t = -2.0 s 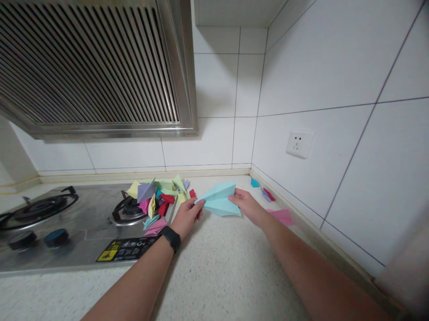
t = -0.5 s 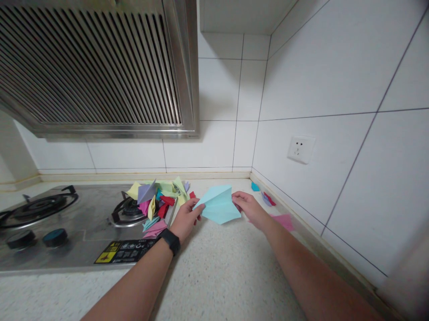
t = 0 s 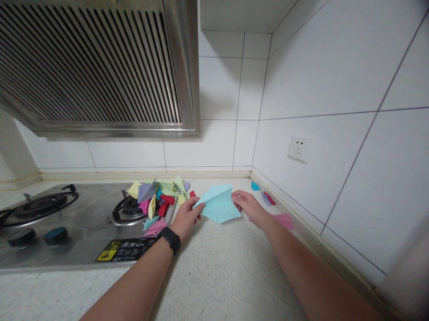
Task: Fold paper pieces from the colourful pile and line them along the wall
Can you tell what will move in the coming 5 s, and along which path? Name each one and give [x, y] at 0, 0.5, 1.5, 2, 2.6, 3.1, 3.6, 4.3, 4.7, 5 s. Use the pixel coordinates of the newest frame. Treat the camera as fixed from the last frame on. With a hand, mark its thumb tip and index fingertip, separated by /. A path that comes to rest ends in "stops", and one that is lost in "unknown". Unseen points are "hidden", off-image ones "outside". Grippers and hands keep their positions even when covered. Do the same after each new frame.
right hand: [233, 198]/[231, 200] [231, 201]/[230, 203] [229, 204]/[225, 206] [228, 203]/[226, 207] [227, 203]/[224, 201] stops

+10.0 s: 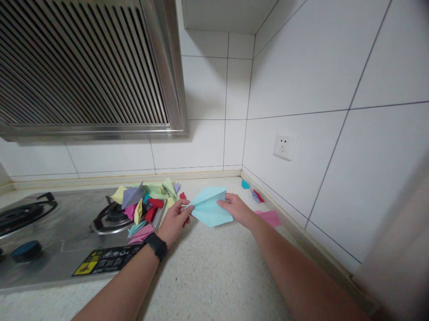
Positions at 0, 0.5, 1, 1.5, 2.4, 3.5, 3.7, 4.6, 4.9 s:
light blue paper airplane: [210, 206] [210, 204] [208, 202] [224, 187] [231, 216] [241, 226] stops
left hand: [194, 205]/[191, 205] [194, 205]/[192, 204] [194, 205]/[192, 204] [197, 210]/[198, 204] [200, 216]/[201, 221] [201, 221]/[203, 224] stops
right hand: [217, 201]/[214, 199] [218, 198]/[215, 199] [224, 194]/[224, 195] [249, 181]/[248, 181] [269, 202]/[262, 200] [251, 217]/[248, 219] [250, 216]/[248, 219] [211, 214]/[206, 215] [211, 219]/[205, 220]

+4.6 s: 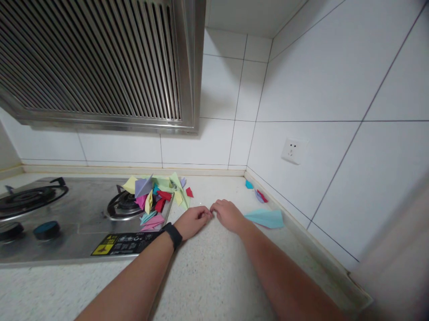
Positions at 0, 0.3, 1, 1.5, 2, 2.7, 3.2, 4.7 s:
left hand: [210, 216]/[212, 219] [211, 217]/[212, 220] [211, 217]/[212, 221] [212, 217]/[212, 221] [210, 218]/[212, 221] [210, 218]/[212, 221] [210, 218]/[212, 222] [186, 207]/[184, 203]
right hand: [218, 210]/[213, 211] [217, 215]/[212, 215] [254, 208]/[252, 210] [259, 216]/[255, 218] [258, 213]/[251, 214] [247, 212]/[242, 212] [224, 224]/[217, 225] [225, 221]/[219, 224]

